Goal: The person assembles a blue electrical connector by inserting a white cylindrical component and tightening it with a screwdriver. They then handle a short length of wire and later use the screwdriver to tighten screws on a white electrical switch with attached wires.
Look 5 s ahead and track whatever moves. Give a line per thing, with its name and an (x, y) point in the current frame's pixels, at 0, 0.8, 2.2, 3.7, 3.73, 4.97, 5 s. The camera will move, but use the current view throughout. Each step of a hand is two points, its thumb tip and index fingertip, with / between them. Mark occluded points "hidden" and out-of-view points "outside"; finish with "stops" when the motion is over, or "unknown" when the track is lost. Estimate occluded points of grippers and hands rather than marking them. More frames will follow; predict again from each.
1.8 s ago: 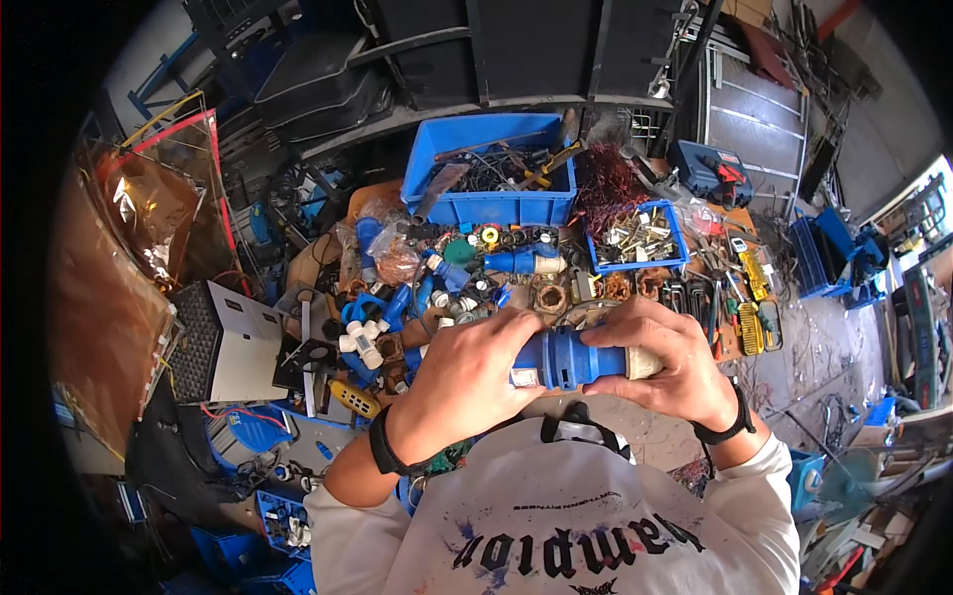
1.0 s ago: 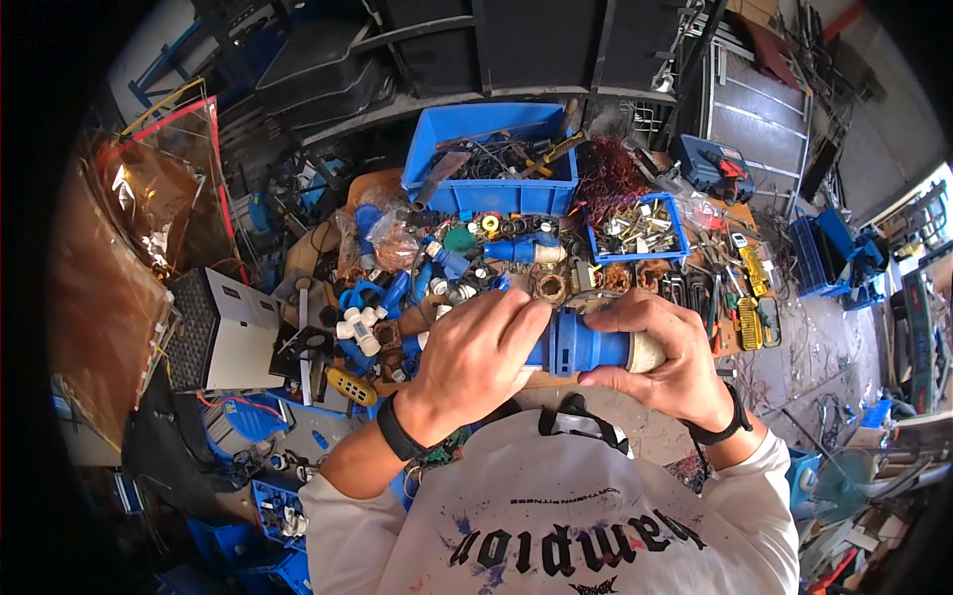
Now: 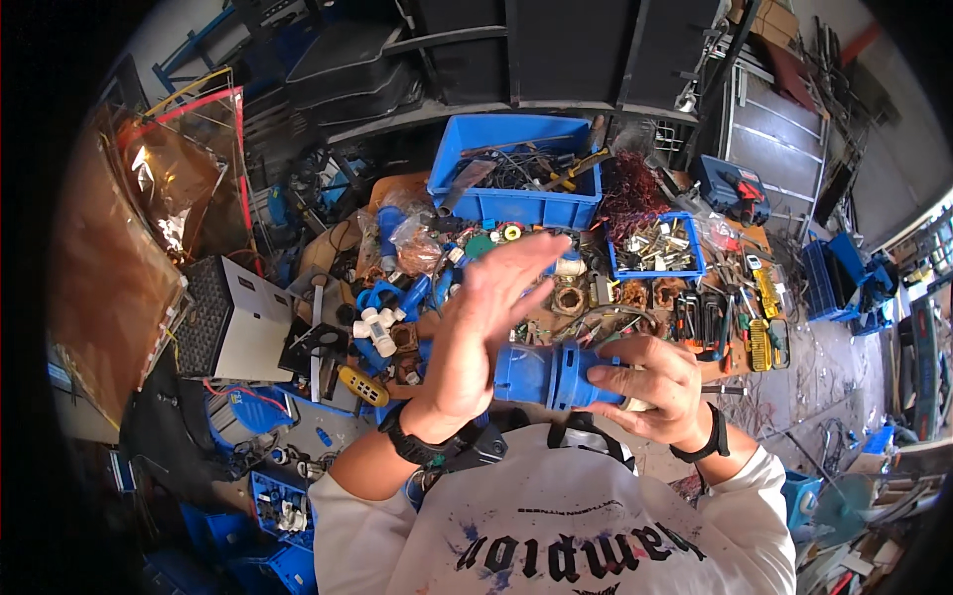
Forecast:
blue connector front plug section: (521, 373) (529, 385) (553, 365) (549, 395) (551, 396) (545, 372) (542, 373)
blue connector housing with white cap: (587, 379) (589, 390) (605, 383) (606, 408) (606, 408) (622, 399) (623, 399)
left hand: (455, 261)/(548, 237) (526, 278)/(587, 292) (558, 335)/(562, 342) (551, 368)/(541, 325) (553, 369)/(542, 324) (526, 339)/(514, 290) (518, 334)/(505, 283)
right hand: (583, 408)/(588, 375) (584, 421)/(587, 375) (698, 388)/(641, 308) (587, 448)/(604, 370) (587, 448)/(601, 374) (604, 441)/(621, 378) (609, 439)/(626, 376)

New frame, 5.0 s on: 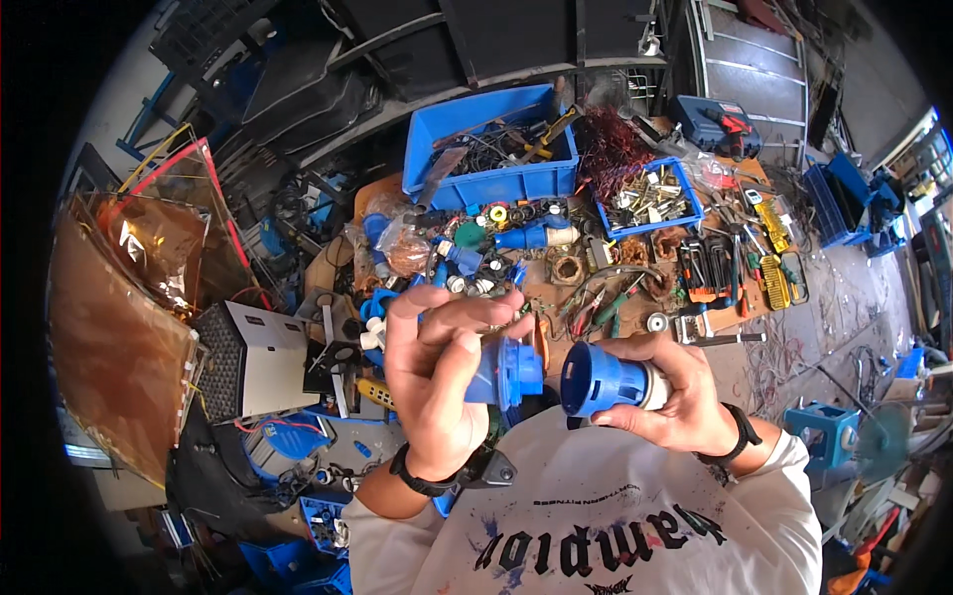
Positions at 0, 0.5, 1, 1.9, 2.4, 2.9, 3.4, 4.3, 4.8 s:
blue connector front plug section: (502, 372) (518, 386) (515, 391) (503, 396) (508, 384) (512, 389) (516, 387) (538, 386) (543, 386)
blue connector housing with white cap: (608, 381) (595, 389) (593, 394) (589, 394) (586, 385) (592, 391) (590, 389) (609, 378) (606, 385)
left hand: (468, 335)/(444, 285) (504, 351)/(472, 287) (508, 368)/(473, 300) (511, 391)/(467, 325) (492, 358)/(459, 297) (511, 370)/(495, 283) (518, 377)/(530, 304) (530, 412)/(546, 351) (547, 399)/(559, 342)
right hand: (598, 425)/(607, 356) (582, 432)/(586, 359) (577, 434)/(579, 362) (578, 436)/(575, 369) (576, 428)/(579, 360) (579, 433)/(582, 365) (585, 429)/(580, 364) (606, 424)/(605, 358) (600, 434)/(602, 363)

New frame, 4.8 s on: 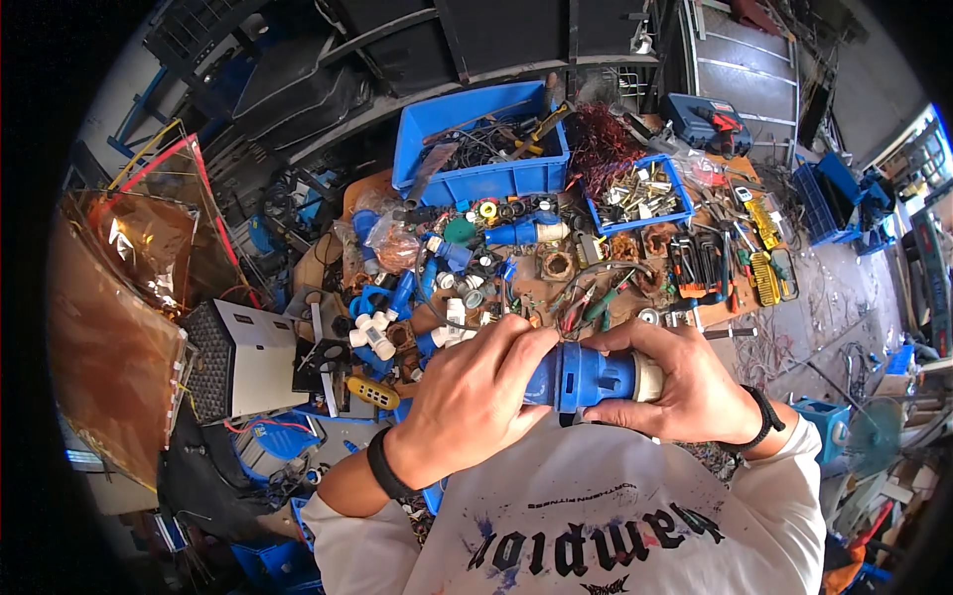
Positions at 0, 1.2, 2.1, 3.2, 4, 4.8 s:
blue connector front plug section: (539, 378) (530, 394) (521, 370) (527, 378) (525, 350) (534, 367)
blue connector housing with white cap: (603, 376) (596, 394) (594, 378) (602, 380) (593, 354) (584, 369)
left hand: (543, 391)/(556, 333) (541, 406)/(532, 373) (517, 378)/(526, 332) (548, 428)/(548, 333) (543, 381)/(542, 315) (536, 375)/(537, 335)
right hand: (597, 426)/(599, 354) (594, 431)/(594, 370) (585, 426)/(590, 346) (588, 421)/(599, 341) (590, 393)/(588, 325) (582, 399)/(575, 344)

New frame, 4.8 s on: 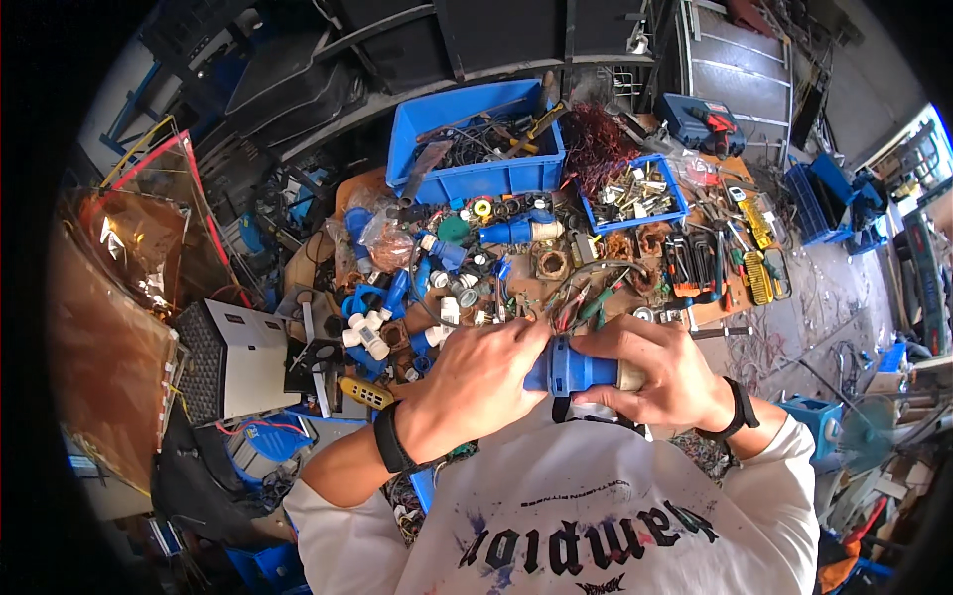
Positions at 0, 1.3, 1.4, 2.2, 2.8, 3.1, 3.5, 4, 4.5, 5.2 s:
blue connector front plug section: (538, 369) (438, 386) (438, 389) (410, 357) (416, 321) (411, 333) stops
blue connector housing with white cap: (588, 370) (424, 375) (425, 377) (416, 342) (418, 309) (417, 318) stops
short black cable with exposed colored wires: (600, 265) (600, 265) (600, 265) (600, 265) (600, 265) (600, 265) (604, 266) (651, 215) (746, 303) (749, 303)
left hand: (540, 377)/(541, 337) (448, 383)/(454, 393) (447, 384)/(454, 394) (424, 358)/(402, 356) (434, 328)/(425, 313) (520, 322)/(517, 313) (567, 293)/(560, 287) (581, 255)/(577, 246) (590, 307)/(612, 301) (601, 264)/(597, 269)
right hand: (588, 401)/(582, 346) (680, 398)/(674, 369) (684, 398)/(679, 371) (685, 386)/(681, 363) (673, 425)/(673, 407) (674, 426)/(675, 421) (688, 435)/(688, 427) (719, 362)/(704, 346) (764, 271)/(745, 262) (792, 289)/(780, 277)

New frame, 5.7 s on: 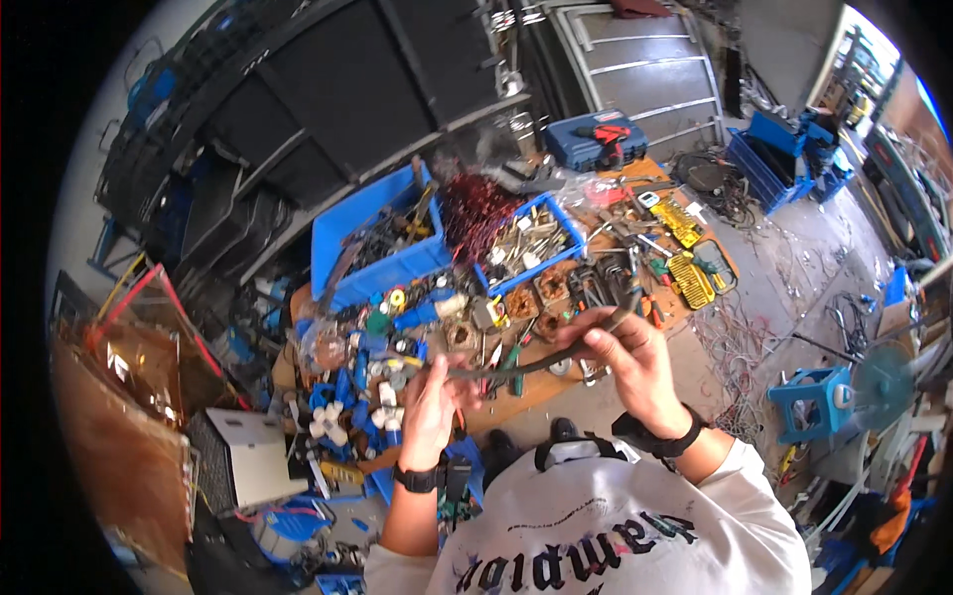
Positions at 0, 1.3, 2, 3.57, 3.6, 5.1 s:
short black cable with exposed colored wires: (543, 363) (507, 357) (523, 371) (532, 428) (532, 428) (491, 415)
left hand: (433, 359)/(458, 360) (427, 363)/(451, 351) (427, 377)/(442, 365) (403, 411)/(403, 392) (404, 410)/(405, 391) (372, 412)/(384, 392)
right hand: (593, 334)/(576, 330) (631, 304)/(614, 294) (628, 311)/(611, 304) (636, 327)/(618, 330) (637, 327)/(619, 330) (607, 331)/(594, 328)

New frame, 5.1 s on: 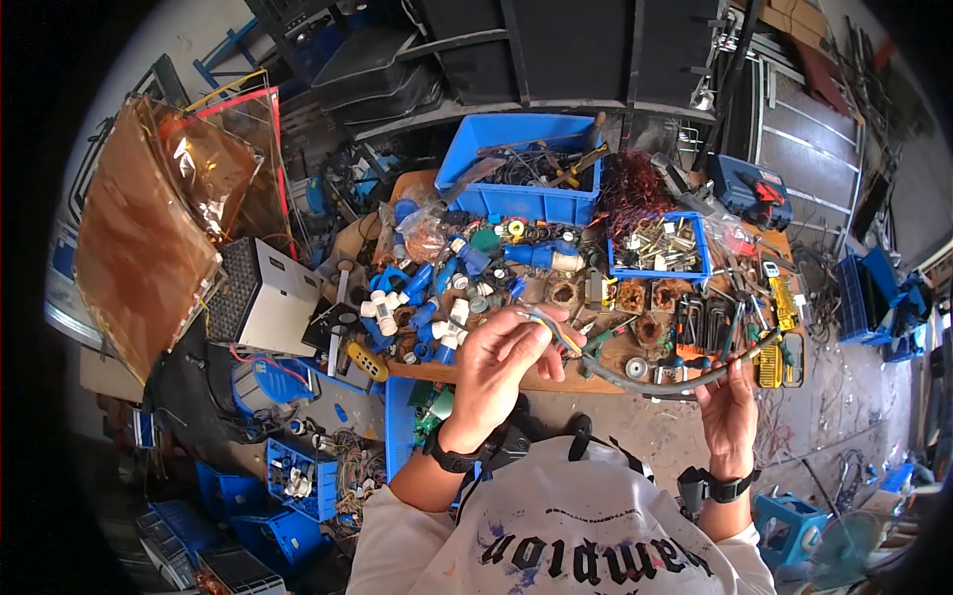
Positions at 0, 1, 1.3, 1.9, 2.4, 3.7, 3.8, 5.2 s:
short black cable with exposed colored wires: (655, 390) (519, 340) (538, 337) (678, 516) (686, 575) hidden hidden hidden
left hand: (544, 332)/(559, 317) (431, 269)/(430, 257) (441, 266)/(449, 248) (494, 285)/(499, 279) (506, 286)/(509, 282) (412, 429)/(414, 429) (415, 432)/(416, 431) (499, 357)/(493, 345)
right hand: (740, 364)/(732, 355) (643, 341)/(634, 327) (635, 347)/(634, 336) (680, 547)/(679, 545) (702, 592)/(693, 586) (716, 460)/(716, 456) (715, 459)/(716, 455) (716, 515)/(711, 520)

